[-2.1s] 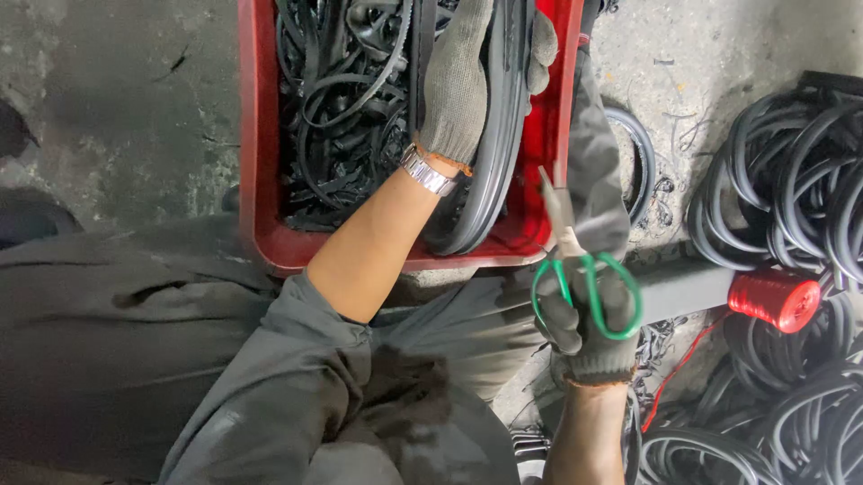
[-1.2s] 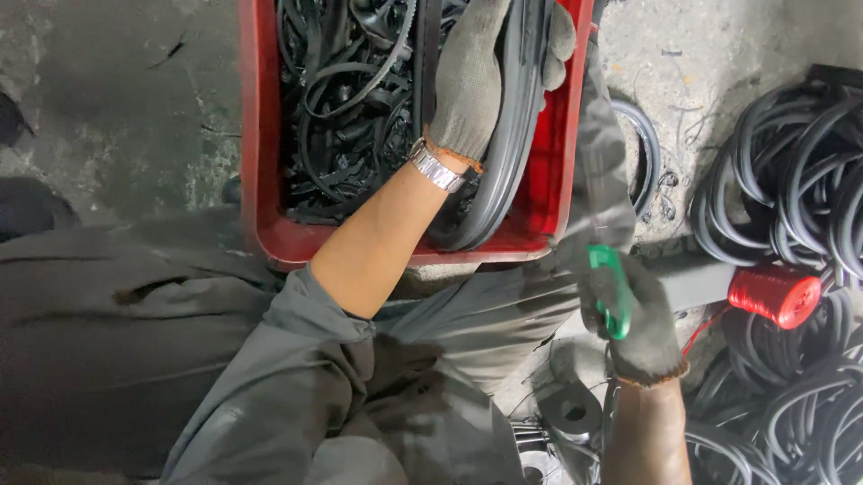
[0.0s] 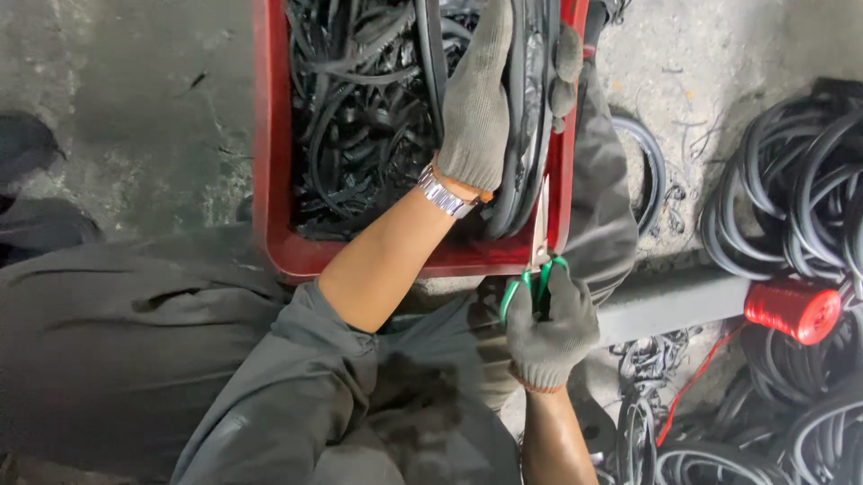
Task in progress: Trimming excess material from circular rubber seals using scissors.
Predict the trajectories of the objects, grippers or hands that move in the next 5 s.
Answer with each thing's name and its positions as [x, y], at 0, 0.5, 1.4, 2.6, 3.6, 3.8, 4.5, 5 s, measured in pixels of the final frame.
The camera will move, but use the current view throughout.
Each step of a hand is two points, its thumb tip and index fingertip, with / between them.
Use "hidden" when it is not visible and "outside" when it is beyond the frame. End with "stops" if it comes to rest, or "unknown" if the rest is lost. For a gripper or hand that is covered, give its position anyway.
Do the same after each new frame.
green-handled scissors: [538, 259] [531, 262] [538, 251] [539, 245] [544, 238] [542, 227] [545, 198] [572, 219]
circular black rubber seal: [529, 101] [538, 120] [540, 120] [541, 115] [540, 114] [540, 111] [544, 106] [553, 117]
left hand: [493, 7]/[557, 38] [512, 35]/[543, 38] [526, 26]/[565, 46] [527, 27]/[558, 51] [520, 34]/[571, 56] [517, 36]/[567, 62] [518, 47]/[568, 63] [543, 46]/[573, 68]
right hand: [520, 279]/[547, 265] [512, 280]/[547, 268] [523, 268]/[558, 252] [517, 263]/[549, 256] [529, 257]/[553, 249] [524, 249]/[547, 244] [521, 223]/[555, 225] [568, 239]/[549, 230]

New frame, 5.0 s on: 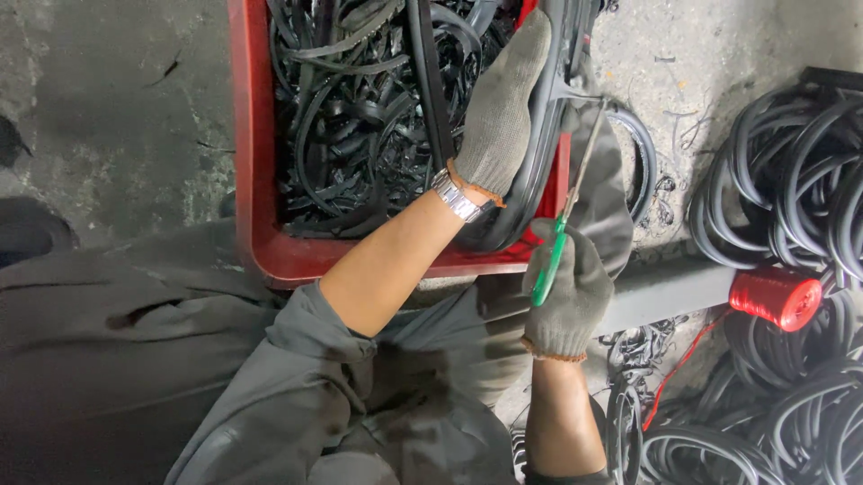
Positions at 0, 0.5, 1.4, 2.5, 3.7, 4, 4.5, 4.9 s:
green-handled scissors: [566, 212] [572, 150] [550, 222] [541, 211] [550, 238] [547, 233] [524, 256] [505, 230]
circular black rubber seal: [547, 105] [530, 103] [561, 100] [554, 99] [554, 111] [544, 105] [517, 93] [514, 94]
left hand: [539, 29]/[568, 53] [511, 15]/[563, 48] [529, 53]/[594, 75] [527, 48]/[591, 70] [537, 17]/outside [495, 11]/[548, 33] [480, 6]/[548, 78] [488, 32]/[533, 63]
right hand: [562, 233]/[543, 223] [581, 166]/[599, 165] [521, 248]/[566, 236] [514, 236]/[547, 238] [553, 254]/[537, 245] [533, 247]/[518, 262] [518, 271]/[530, 254] [479, 252]/[511, 250]

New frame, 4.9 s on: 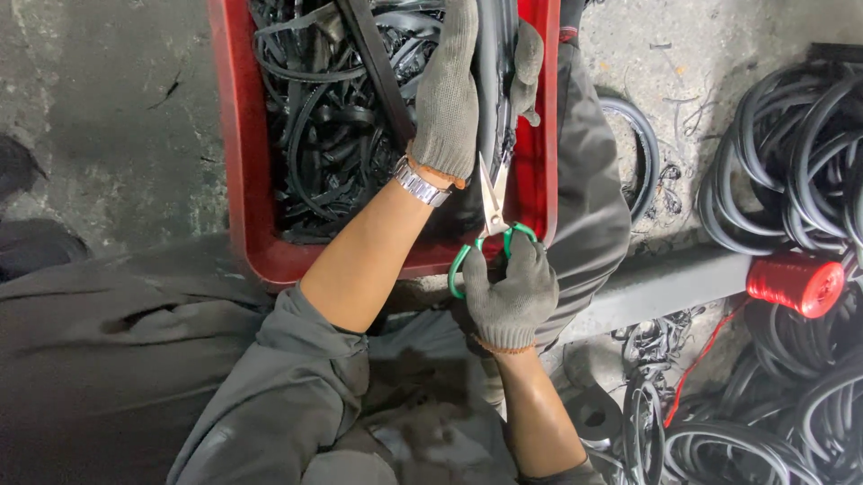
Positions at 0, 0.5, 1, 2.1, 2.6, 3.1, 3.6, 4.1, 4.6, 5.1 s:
green-handled scissors: [495, 225] [497, 206] [544, 204] [512, 226] [516, 212] [510, 213] [520, 194] [510, 211] [513, 190] [515, 199]
circular black rubber seal: [494, 88] [496, 92] [496, 95] [505, 91] [509, 88] [507, 89] [518, 85] [511, 89] stops
left hand: [464, 28]/[511, 56] [464, 41]/[489, 29] [465, 11]/[511, 24] [478, 17]/[535, 77] [480, 25]/[538, 65] [479, 20]/[541, 78] [487, 23]/[550, 79] [483, 22]/[542, 81] [477, 22]/[533, 72] [476, 29]/[530, 73]
right hand: [470, 248]/[502, 245] [475, 228]/[505, 231] [532, 224]/[525, 209] [495, 249]/[521, 242] [494, 234]/[527, 227] [493, 235]/[521, 225] [498, 218]/[518, 220] [488, 232]/[519, 235] [489, 214]/[516, 210] [490, 220]/[517, 224]

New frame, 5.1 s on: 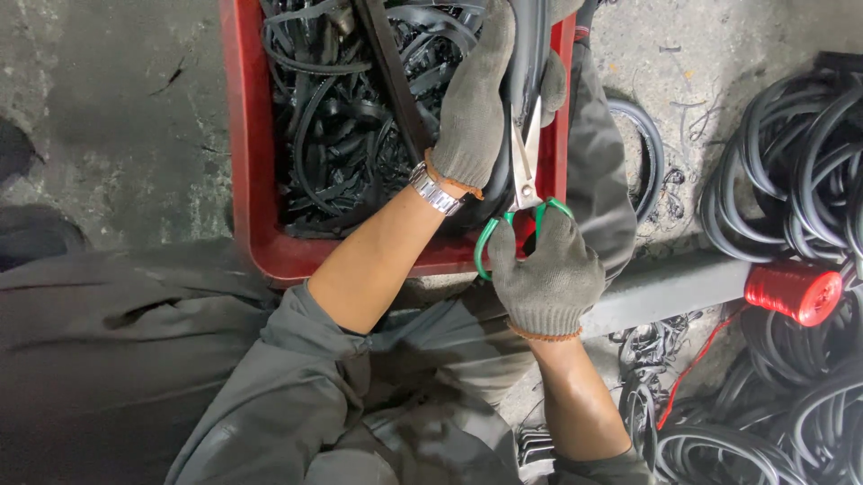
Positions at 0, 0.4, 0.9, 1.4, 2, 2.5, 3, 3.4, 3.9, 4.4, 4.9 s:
green-handled scissors: [526, 197] [523, 179] [524, 205] [528, 188] [527, 226] [552, 247] [511, 230] [508, 206] [521, 219] [508, 210] [437, 216]
circular black rubber seal: [525, 81] [526, 77] [522, 90] [531, 79] [522, 94] [542, 86] [518, 81] [512, 75] [515, 83] [472, 75] [390, 48]
left hand: [494, 20]/[547, 68] [499, 24]/[554, 95] [497, 17]/[566, 52] [500, 16]/[569, 24] outside/[574, 25] outside outside/[554, 56] [490, 11]/outside outside/[554, 67] outside [352, 15]/outside
right hand: [500, 218]/[527, 222] [500, 206]/[533, 201] [524, 225]/[531, 217] [505, 213]/[533, 206] [527, 249]/[520, 237] [538, 272]/[533, 250] [491, 256]/[521, 242] [484, 228]/[513, 231] [511, 241]/[521, 228] [507, 238]/[504, 219] [432, 243]/[444, 224]

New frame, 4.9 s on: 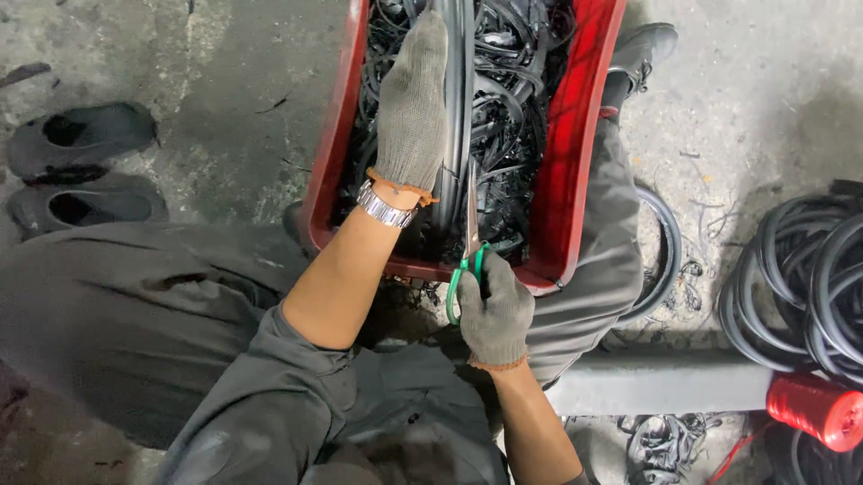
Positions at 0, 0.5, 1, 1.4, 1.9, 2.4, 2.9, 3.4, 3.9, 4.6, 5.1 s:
green-handled scissors: [472, 247] [470, 232] [523, 179] [496, 252] [488, 234] [498, 204] [540, 132] [545, 206] [535, 226] [488, 239] [495, 218]
circular black rubber seal: [456, 108] [460, 100] [507, 112] [487, 115] [487, 112] [489, 111] [515, 115] [508, 130] [539, 104] [500, 113] [498, 111]
left hand: [430, 80]/[429, 28] [453, 61]/[440, 16] [495, 72]/[494, 42] [468, 55]/[466, 21] [478, 64]/[477, 25] [487, 56]/[503, 62] [503, 78]/[528, 79] [503, 38]/[507, 35] [543, 78]/[544, 77] [499, 48]/[493, 6] [496, 46]/[494, 20]
right hand: [464, 269]/[477, 254] [460, 255]/[483, 240] [513, 209]/[522, 199] [490, 273]/[494, 274] [481, 260]/[491, 249] [491, 233]/[499, 223] [536, 159]/[536, 164] [490, 247]/[512, 229] [510, 258]/[525, 239] [474, 262]/[494, 248] [482, 244]/[502, 230]

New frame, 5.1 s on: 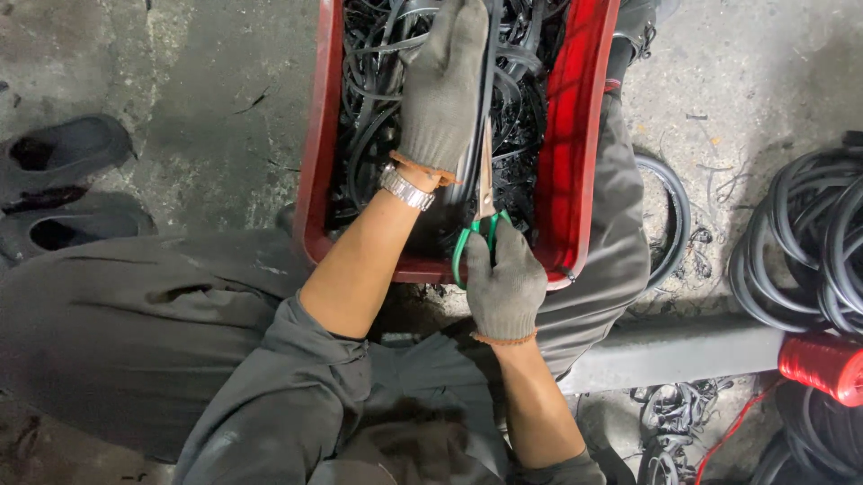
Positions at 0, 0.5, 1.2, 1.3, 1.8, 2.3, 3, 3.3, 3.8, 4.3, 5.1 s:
green-handled scissors: [485, 206] [487, 181] [523, 189] [515, 206] [530, 216] [488, 228] [489, 205] [492, 190] [504, 141] [580, 68] [554, 208]
circular black rubber seal: [481, 92] [481, 89] [504, 111] [501, 114] [570, 90] [498, 84] [498, 85] [499, 83] [494, 84] [537, 85] [571, 86]
left hand: [473, 22]/outside [479, 30]/outside [513, 15]/outside [531, 11]/outside [564, 60]/[568, 4] [494, 43]/[498, 16] [494, 44]/[493, 13] [494, 45]/[494, 12] [488, 40]/[504, 31] [533, 88]/[538, 63] [571, 54]/[579, 9]
right hand: [474, 234]/[494, 218] [480, 210]/[493, 199] [520, 219]/[518, 210] [512, 234]/[508, 223] [526, 246]/[516, 234] [480, 254]/[490, 240] [475, 232]/[493, 221] [478, 218]/[491, 214] [491, 164]/[504, 185] [576, 84]/[562, 118] [548, 241]/[537, 226]

